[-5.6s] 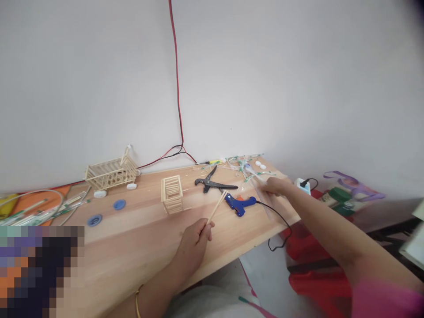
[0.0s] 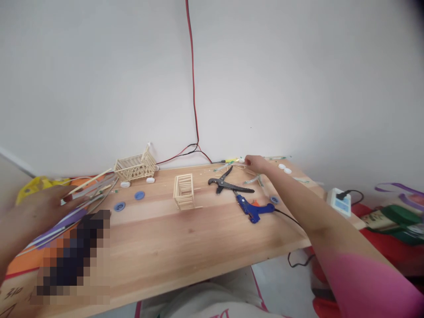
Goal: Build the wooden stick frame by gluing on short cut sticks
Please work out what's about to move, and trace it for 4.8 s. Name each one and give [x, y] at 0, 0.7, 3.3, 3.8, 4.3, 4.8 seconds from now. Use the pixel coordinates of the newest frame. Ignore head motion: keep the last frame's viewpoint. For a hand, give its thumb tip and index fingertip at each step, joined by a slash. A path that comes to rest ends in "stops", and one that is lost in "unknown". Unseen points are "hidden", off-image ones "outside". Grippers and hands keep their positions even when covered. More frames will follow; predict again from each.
wooden stick: hidden [112, 164] [109, 169] [153, 194] [145, 196] [147, 197]
wooden stick: hidden [113, 165] [111, 169] [155, 194] [147, 195] [149, 196]
single translucent glue stick: [265, 158] [268, 118] hidden hidden hidden hidden
clear and green stick wrappers: [260, 179] [260, 179] [258, 160] [257, 171] [253, 168] [253, 170]
right hand: [245, 166]/[245, 164] [255, 136]/[257, 131] [264, 166]/[264, 160] [277, 158]/[277, 158] [258, 170]/[262, 169] [282, 164]/[283, 166]

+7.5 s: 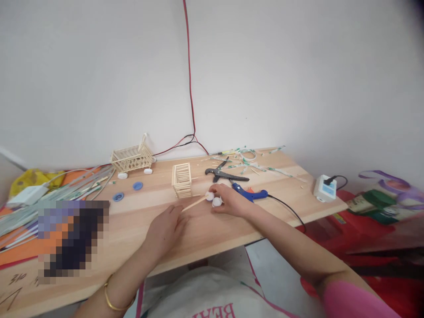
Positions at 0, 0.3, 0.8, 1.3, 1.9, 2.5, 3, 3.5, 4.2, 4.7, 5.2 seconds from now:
wooden stick: [193, 204] [204, 216] [215, 212] stops
wooden stick: [194, 206] [204, 219] [214, 215] stops
white bottle cap: [217, 201] [217, 200] [217, 200] [217, 200] [217, 200] [217, 200] [217, 200] [217, 200] [223, 203] [177, 213] [150, 216]
white bottle cap: hidden [227, 196] [228, 195] [228, 195] [228, 195] [228, 195] [228, 195] [228, 195] [220, 192] [211, 190] [167, 192]
white bottle cap: hidden hidden hidden hidden hidden [224, 164] [225, 163] [230, 189] [231, 185] [216, 188] [168, 188]
left hand: [185, 217]/[185, 215] [186, 220]/[189, 216] [196, 217]/[199, 213] [196, 217]/[198, 214] [196, 217]/[197, 216] [197, 217]/[197, 218] [198, 216]/[197, 218] [206, 214]/[211, 207] [217, 205]/[221, 205] [178, 215]/[182, 211] [151, 218]/[156, 213]
right hand: [215, 210]/[210, 194] [221, 209]/[215, 187] [235, 150]/[235, 149] [238, 156]/[239, 154] unknown

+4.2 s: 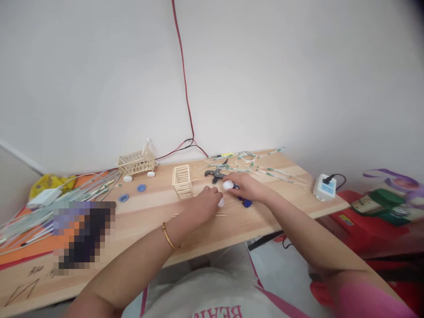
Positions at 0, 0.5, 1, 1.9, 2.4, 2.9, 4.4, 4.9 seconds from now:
wooden stick: [221, 214] [221, 214] [221, 214] [221, 214] [221, 214] [221, 214] [188, 212] [187, 208]
white bottle cap: [221, 202] [177, 211] [153, 214] [103, 196] [105, 193] stops
white bottle cap: [217, 192] [208, 189] [168, 192] [106, 196] [115, 192] stops
white bottle cap: [228, 185] [213, 187] [169, 188] [106, 190] hidden hidden hidden [84, 201]
left hand: [215, 205]/[219, 204] [178, 213]/[181, 209] [153, 216]/[157, 212] [96, 198]/[94, 191] [136, 195]/[148, 189] [128, 192]/[131, 186] [176, 217]/[178, 219] [181, 211]/[181, 216]
right hand: [229, 190]/[222, 183] [211, 194]/[203, 187] [197, 244]/[189, 242] [110, 195]/[109, 189] [155, 247]/[149, 243] [223, 211]/[220, 212] [207, 216]/[205, 216] [200, 206]/[197, 207]

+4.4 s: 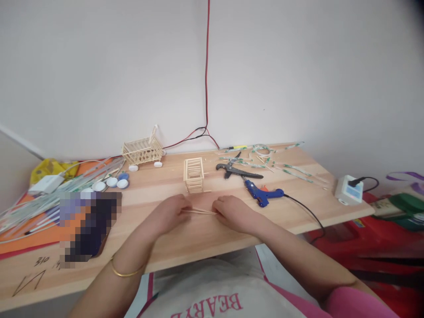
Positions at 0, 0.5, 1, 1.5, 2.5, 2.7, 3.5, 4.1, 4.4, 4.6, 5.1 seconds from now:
black cutting pliers: [233, 170] [233, 170] [233, 170] [233, 170] [233, 170] [233, 170] [233, 170] [233, 170] [233, 170] [236, 169] [266, 134]
wooden stick: [201, 210] [205, 209] [191, 150] [189, 153] [191, 154] [191, 154] [199, 152] [236, 148] [260, 174] [251, 207] [232, 205]
left hand: [187, 214]/[189, 216] [194, 209]/[194, 214] [182, 156]/[184, 157] [180, 158]/[183, 163] [181, 160]/[183, 166] [181, 160]/[183, 166] [198, 159]/[200, 165] [205, 166]/[206, 171] [221, 193]/[222, 197] [221, 217]/[221, 225] [210, 220]/[208, 227]
right hand: [219, 214]/[217, 213] [216, 205]/[212, 205] [206, 152]/[204, 155] [205, 156]/[204, 159] [206, 159]/[203, 163] [206, 160]/[203, 163] [206, 160]/[204, 162] [258, 157]/[257, 149] [262, 169]/[257, 169] [255, 176]/[250, 173] [262, 149]/[266, 155]

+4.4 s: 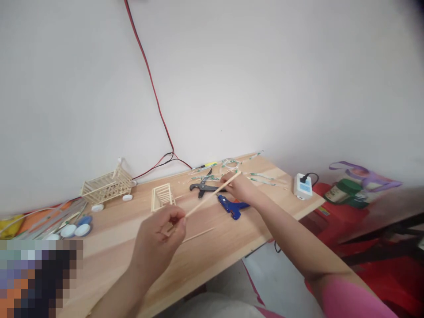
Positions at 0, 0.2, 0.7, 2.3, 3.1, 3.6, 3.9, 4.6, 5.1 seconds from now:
black cutting pliers: [205, 187] [207, 189] [222, 156] [206, 239] [205, 273] [227, 239] [206, 242] [198, 243] [200, 242]
wooden stick: [207, 197] [211, 227] [196, 227] [188, 204] [190, 206] [176, 207] [191, 199] [204, 205] [205, 206]
left hand: [182, 221]/[184, 224] [189, 246]/[190, 254] [180, 251]/[180, 260] [191, 223]/[194, 224] [190, 228]/[193, 226] [178, 223]/[182, 222] [184, 227]/[186, 230] stops
right hand: [227, 184]/[224, 185] [226, 191]/[222, 189] [224, 166]/[230, 170] [227, 237]/[227, 240] outside/[181, 262] [232, 260]/[216, 228] [233, 249]/[212, 219] [223, 249]/[206, 224] [222, 250]/[209, 240]

